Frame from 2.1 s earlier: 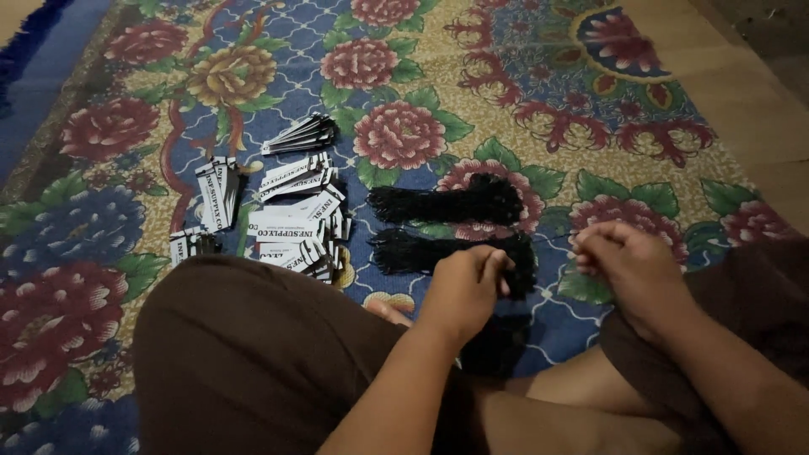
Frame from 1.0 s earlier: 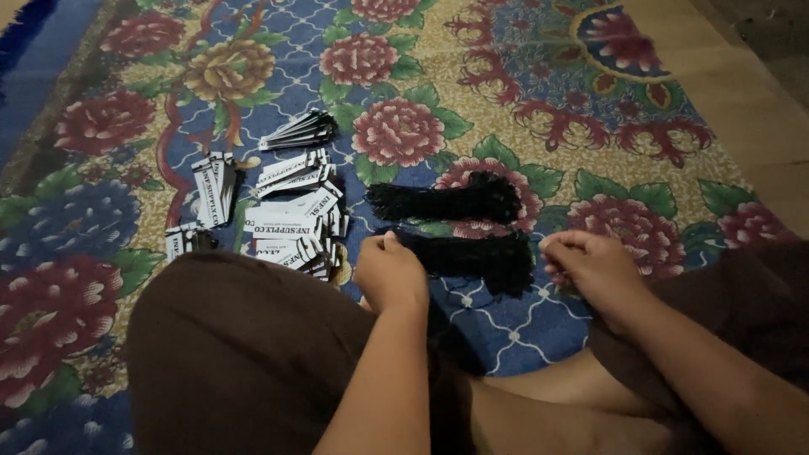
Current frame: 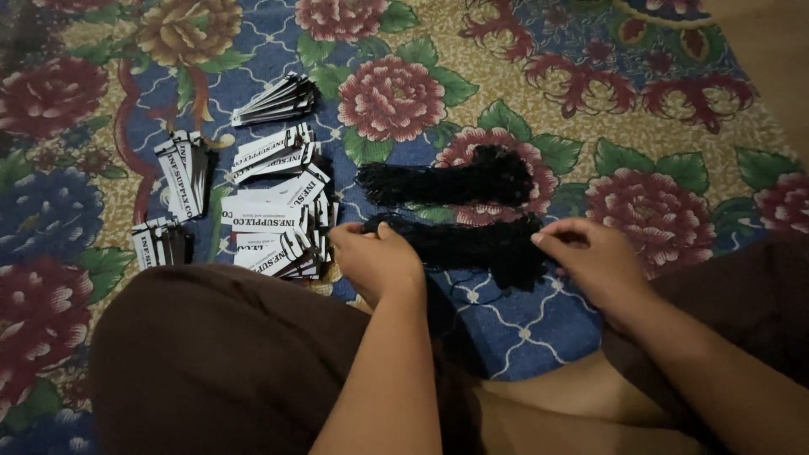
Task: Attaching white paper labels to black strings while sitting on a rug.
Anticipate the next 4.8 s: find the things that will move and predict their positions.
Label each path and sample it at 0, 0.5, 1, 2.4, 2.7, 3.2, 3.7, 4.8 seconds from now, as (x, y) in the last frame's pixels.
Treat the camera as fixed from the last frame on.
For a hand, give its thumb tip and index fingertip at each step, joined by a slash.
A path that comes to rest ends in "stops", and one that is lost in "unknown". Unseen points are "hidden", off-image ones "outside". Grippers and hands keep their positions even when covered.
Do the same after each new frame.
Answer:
large loose bundle of black strings: (460, 248) (460, 248) (468, 257) (510, 300) (525, 304) (516, 318) (526, 375) (526, 375)
left hand: (385, 231)/(362, 233) (460, 233)/(448, 217) (470, 286)/(457, 214) (503, 325)/(476, 318) (482, 278)/(454, 284) (470, 265)/(454, 264) (504, 253)/(492, 240) (382, 187)/(386, 182)
right hand: (538, 244)/(544, 237) (542, 243)/(546, 229) (507, 285)/(504, 241) (539, 253)/(508, 236) (559, 277)/(546, 220) (542, 268)/(505, 241) (500, 290)/(481, 269) (533, 244)/(531, 235)

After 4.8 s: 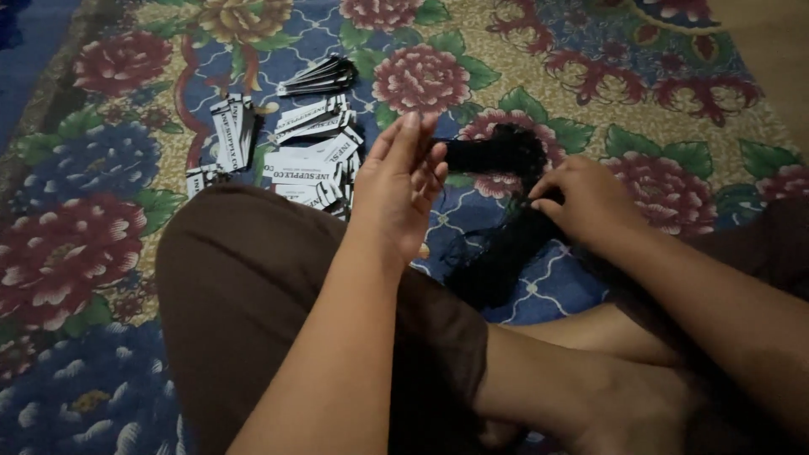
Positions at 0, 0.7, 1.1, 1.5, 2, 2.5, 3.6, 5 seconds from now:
small bunch of black strings: hidden (460, 192) (497, 192) (494, 191) (497, 196) (472, 192) (438, 179) (473, 176)
left hand: (409, 118)/(412, 121) (439, 146)/(455, 147) (469, 154)/(488, 157) (485, 171)/(491, 170) (495, 171)/(497, 166) (447, 131)/(455, 126) (423, 147)/(426, 144) (464, 158)/(473, 151)
right hand: (539, 206)/(538, 198) (557, 207)/(546, 198) (524, 176)/(503, 160) (509, 169)/(508, 140) (538, 155)/(541, 135) (486, 239)/(475, 240) (550, 191)/(559, 184) (513, 157)/(506, 137)

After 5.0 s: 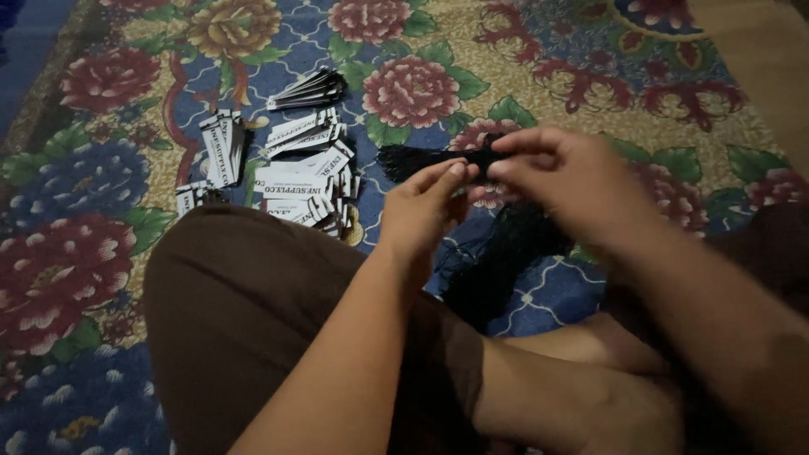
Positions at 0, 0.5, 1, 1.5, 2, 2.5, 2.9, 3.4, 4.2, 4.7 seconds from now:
small bunch of black strings: (465, 190) (476, 193) (471, 184) (434, 192) (428, 190) (439, 196) (443, 193) (466, 200) (477, 207) (475, 208)
left hand: (456, 172)/(465, 164) (471, 173)/(468, 166) (463, 162)/(463, 154) (375, 145)/(374, 141) (404, 156)/(401, 151) (416, 161)/(419, 158) (429, 169)/(436, 162) (458, 172)/(463, 166) (472, 188)/(475, 189) (470, 183)/(466, 177)
right hand: (504, 173)/(497, 152) (484, 178)/(497, 162) (472, 195)/(480, 174) (494, 237)/(488, 271) (547, 190)/(551, 185) (549, 186)/(551, 182) (565, 159)/(574, 163) (481, 183)/(483, 185) (490, 203)/(499, 200) (494, 194)/(489, 171)

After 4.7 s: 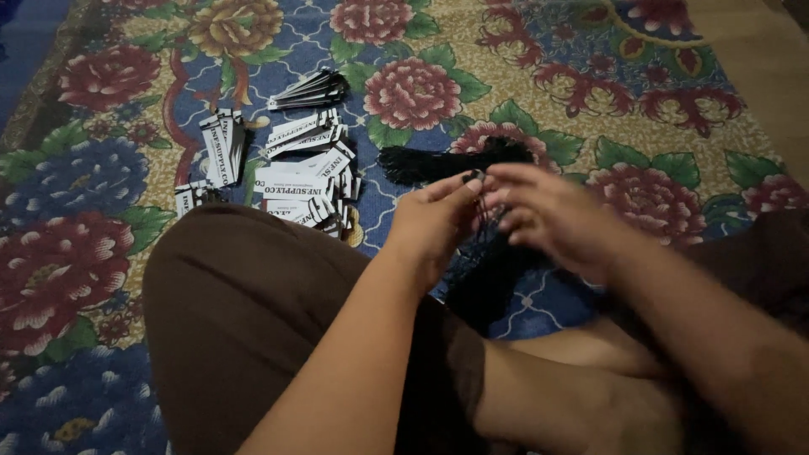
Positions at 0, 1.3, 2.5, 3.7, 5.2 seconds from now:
small bunch of black strings: (482, 209) (441, 198) (469, 197) (482, 209) (481, 212)
left hand: (477, 183)/(472, 177) (419, 160)/(417, 160) (468, 174)/(460, 168) (481, 180)/(473, 174) (468, 158)/(512, 205)
right hand: (502, 194)/(495, 172) (542, 250)/(549, 231) (486, 190)/(476, 172) (476, 186)/(472, 156) (495, 176)/(483, 166)

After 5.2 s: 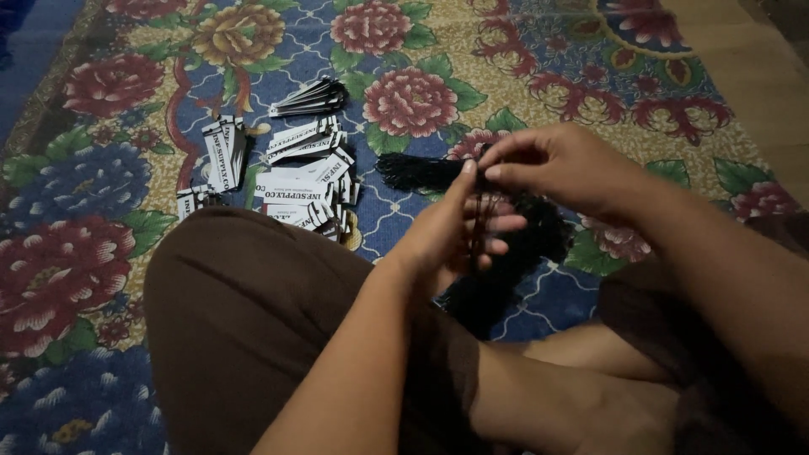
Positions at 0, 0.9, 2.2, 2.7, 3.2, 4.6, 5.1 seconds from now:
small bunch of black strings: (478, 215) (440, 209) (444, 208) (469, 217) (458, 208) (435, 206) (445, 212)
left hand: (465, 162)/(508, 209) (411, 157)/(458, 161) (428, 173)/(459, 167) (468, 172)/(506, 188) (459, 180)/(495, 186) (389, 159)/(438, 169) (428, 161)/(458, 179)
right hand: (491, 180)/(480, 170) (558, 199)/(556, 187) (537, 138)/(529, 123) (471, 176)/(458, 169) (460, 143)/(459, 141) (551, 224)/(551, 213) (554, 219)/(559, 215)

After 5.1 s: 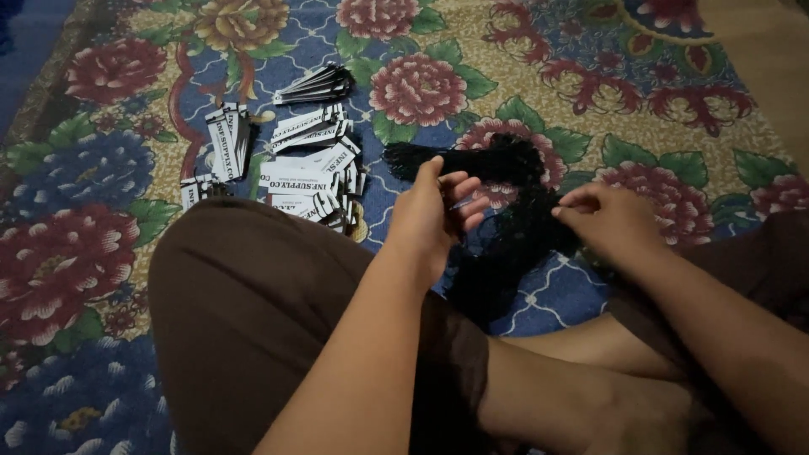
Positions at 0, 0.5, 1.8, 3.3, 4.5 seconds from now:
small bunch of black strings: (449, 209) (447, 205) (456, 217) (458, 215) (466, 212)
left hand: (431, 156)/(462, 174) (426, 159)/(465, 170) (439, 176)/(468, 184) (440, 176)/(470, 185) (457, 169)/(479, 188)
right hand: (560, 215)/(565, 210) (576, 147)/(556, 158) (562, 198)/(563, 194) (526, 244)/(531, 234) (487, 138)/(478, 131)

